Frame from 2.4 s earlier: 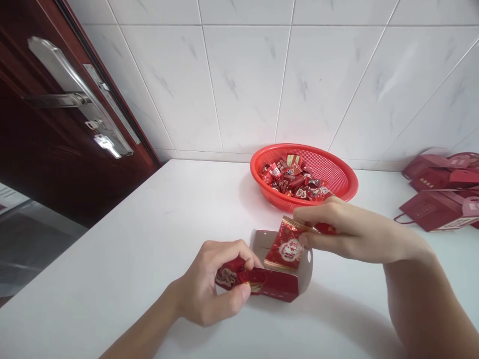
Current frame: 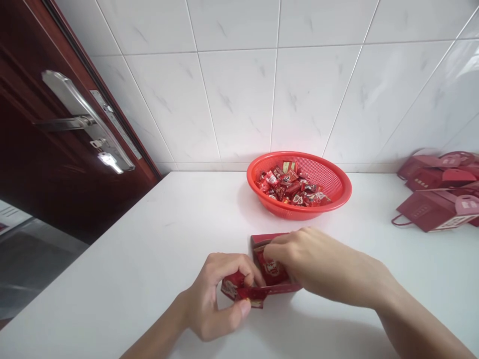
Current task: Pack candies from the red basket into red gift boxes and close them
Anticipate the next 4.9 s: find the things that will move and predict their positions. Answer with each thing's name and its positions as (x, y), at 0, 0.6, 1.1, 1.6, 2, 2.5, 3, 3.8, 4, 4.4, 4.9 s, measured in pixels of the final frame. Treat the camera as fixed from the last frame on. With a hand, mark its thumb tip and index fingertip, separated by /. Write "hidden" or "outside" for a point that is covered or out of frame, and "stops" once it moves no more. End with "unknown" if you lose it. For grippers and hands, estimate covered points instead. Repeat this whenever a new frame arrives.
red hexagonal gift box with gold emblem: (274, 267) (280, 271) (278, 276) (280, 277) (278, 276) (273, 283) (273, 283) (273, 283) (268, 293) (260, 293) (260, 295)
dark red candy packet with gold patch: (252, 296) (255, 287) (269, 250) (274, 270) (272, 272) (277, 264) stops
dark red candy packet with white label: (231, 287) (233, 280) (236, 276) (240, 314) (238, 313) (212, 280) (211, 282) (270, 255) (268, 254) (267, 272) (257, 269)
left hand: (244, 307)/(243, 293) (252, 292)/(244, 282) (260, 282)/(256, 273) (267, 312)/(275, 316) (270, 315)/(277, 314) (207, 241)/(239, 240) (204, 238)/(233, 235) (254, 263)/(248, 274) (253, 278)/(255, 271) (240, 282)/(253, 274) (250, 307)/(264, 237)
right hand: (293, 263)/(292, 277) (274, 255)/(280, 272) (270, 256)/(276, 250) (295, 257)/(290, 271) (280, 264)/(283, 276) (244, 271)/(255, 274) (209, 300)/(223, 291) (293, 247)/(300, 261) (284, 246)/(292, 260) (284, 260)/(292, 272) (273, 255)/(277, 272)

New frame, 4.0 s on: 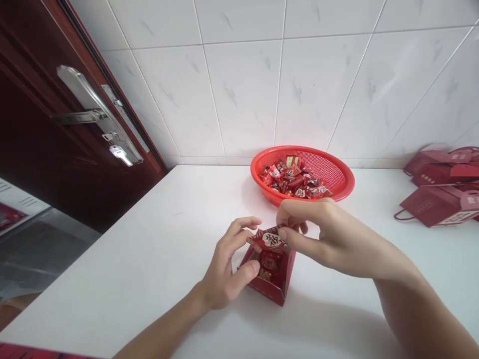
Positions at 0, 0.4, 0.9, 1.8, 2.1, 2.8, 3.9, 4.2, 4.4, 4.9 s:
red hexagonal gift box with gold emblem: (269, 272) (262, 273) (261, 272) (257, 258) (265, 269) (267, 267) (270, 265) (264, 254) (259, 249) (259, 246)
dark red candy packet with white label: (269, 239) (269, 256) (260, 253) (250, 256) (265, 256) hidden (265, 250) (265, 250) (265, 250) hidden
left hand: (255, 262)/(258, 256) (243, 266)/(255, 258) (252, 287)/(267, 224) (257, 276)/(261, 221) (268, 287)/(272, 228) (270, 288)/(276, 232) (271, 282)/(274, 231) (257, 246)/(254, 214) (253, 236)/(252, 217) (242, 226)/(232, 233)
right hand: (285, 232)/(292, 245) (285, 245)/(292, 256) (274, 242)/(278, 256) (267, 274)/(268, 293) (291, 268)/(293, 289) (279, 263)/(281, 277) (298, 253)/(293, 266) (281, 246)/(268, 242) (274, 244)/(270, 238) (275, 231)/(285, 235)

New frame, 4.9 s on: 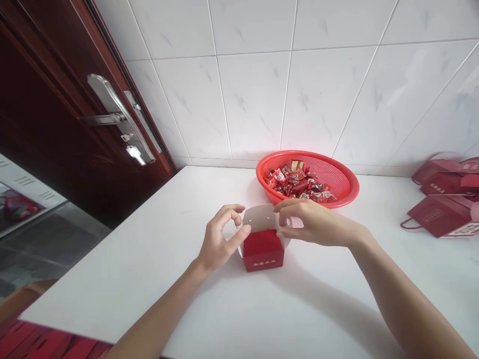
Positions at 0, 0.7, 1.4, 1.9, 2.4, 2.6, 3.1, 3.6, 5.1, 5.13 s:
left hand: (247, 226)/(237, 232) (249, 232)/(252, 227) (255, 235)/(259, 220) (260, 236)/(252, 230) (253, 236)/(255, 230) (259, 239)/(260, 231) (257, 231)/(250, 229) (257, 230)/(249, 232) (258, 228)/(250, 228) (258, 228)/(250, 227)
right hand: (278, 232)/(288, 236) (275, 232)/(268, 225) (270, 241)/(259, 224) (269, 237)/(263, 225) (262, 263)/(260, 222) (266, 265)/(260, 220) (273, 243)/(269, 215) (271, 240)/(266, 215) (276, 232)/(269, 208) (277, 232)/(270, 207)

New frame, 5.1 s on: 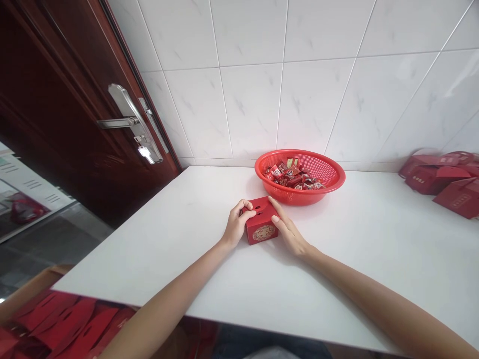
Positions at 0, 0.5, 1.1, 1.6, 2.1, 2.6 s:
red hexagonal gift box with gold emblem: (261, 220) (261, 226) (260, 229) (262, 229) (420, 225) (443, 224)
left hand: (256, 211)/(249, 212) (258, 214)/(251, 215) (256, 211)/(250, 217) (258, 212)/(252, 220) (257, 218)/(262, 220) (262, 219)/(264, 223)
right hand: (272, 213)/(267, 196) (269, 223)/(263, 205) (268, 226)/(261, 210) (266, 240)/(263, 211) (429, 221)/(432, 201) (458, 216)/outside

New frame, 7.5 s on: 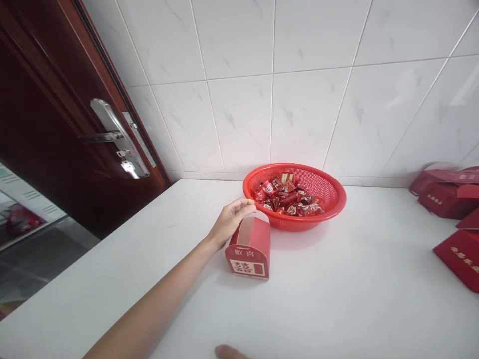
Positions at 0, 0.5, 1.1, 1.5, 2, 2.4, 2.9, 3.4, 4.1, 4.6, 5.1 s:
red arched gift box with white interior: (249, 248) (248, 247) (249, 247) (253, 253) (263, 251) (267, 252) (274, 256) stops
small red wrapped candy: hidden hidden hidden hidden hidden hidden hidden hidden hidden (295, 195) (270, 186)
left hand: (258, 205)/(257, 207) (254, 213)/(253, 220) (250, 223)/(256, 221) (250, 223)/(260, 220) (245, 227)/(258, 216) (238, 232)/(259, 216) (242, 235)/(261, 219) (241, 242)/(254, 220) (246, 218)/(263, 223) (257, 204)/(259, 209) (288, 194)/(284, 188)

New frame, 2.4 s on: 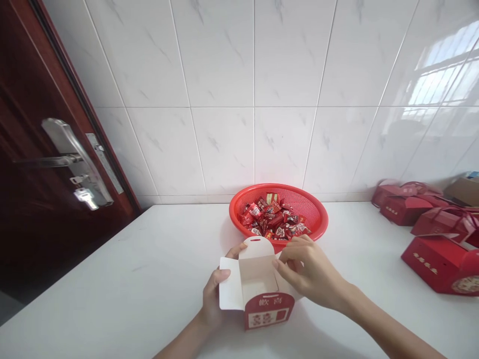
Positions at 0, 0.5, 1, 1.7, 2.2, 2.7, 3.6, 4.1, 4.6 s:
small red wrapped candy: hidden hidden hidden hidden (283, 217) (259, 210) (250, 212) stops
small white and red wrapped candy: hidden hidden hidden hidden hidden (277, 208) (271, 207) (269, 204) (266, 207)
left hand: (230, 267)/(250, 244) (234, 271)/(252, 247) (233, 280)/(244, 249) (236, 249)/(254, 251) (247, 230)/(249, 236) (278, 217)/(272, 211) (267, 212)/(266, 210) stops
right hand: (273, 258)/(292, 277) (299, 214)/(298, 225) (290, 217)/(284, 210) (284, 235)/(280, 220) (278, 210)/(282, 208) (264, 209)/(263, 201) (268, 211)/(266, 206) (268, 208)/(265, 205) (266, 211)/(264, 209)

